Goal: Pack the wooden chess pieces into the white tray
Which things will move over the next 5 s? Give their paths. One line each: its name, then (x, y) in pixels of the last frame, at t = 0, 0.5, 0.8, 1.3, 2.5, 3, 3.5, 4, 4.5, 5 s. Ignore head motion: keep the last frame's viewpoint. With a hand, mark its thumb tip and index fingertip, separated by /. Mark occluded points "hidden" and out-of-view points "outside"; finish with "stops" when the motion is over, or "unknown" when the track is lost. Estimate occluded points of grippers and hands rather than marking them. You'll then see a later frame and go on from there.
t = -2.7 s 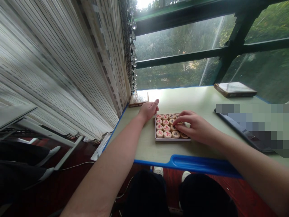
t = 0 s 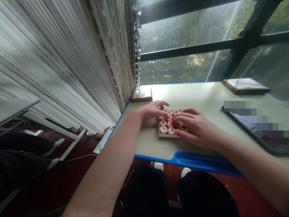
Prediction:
left hand: (169, 117)/(170, 107) (169, 117)/(170, 108) (169, 116)/(170, 109) (168, 114)/(170, 108) (168, 110)/(169, 108) (169, 109)/(169, 108) stops
right hand: (176, 132)/(172, 126) (176, 132)/(173, 127) (177, 132)/(172, 127) (182, 132)/(179, 132) (186, 116)/(183, 117) (188, 113)/(185, 115) (187, 115)/(184, 117) (188, 113)/(185, 113) (190, 111)/(184, 112) (187, 121)/(184, 123)

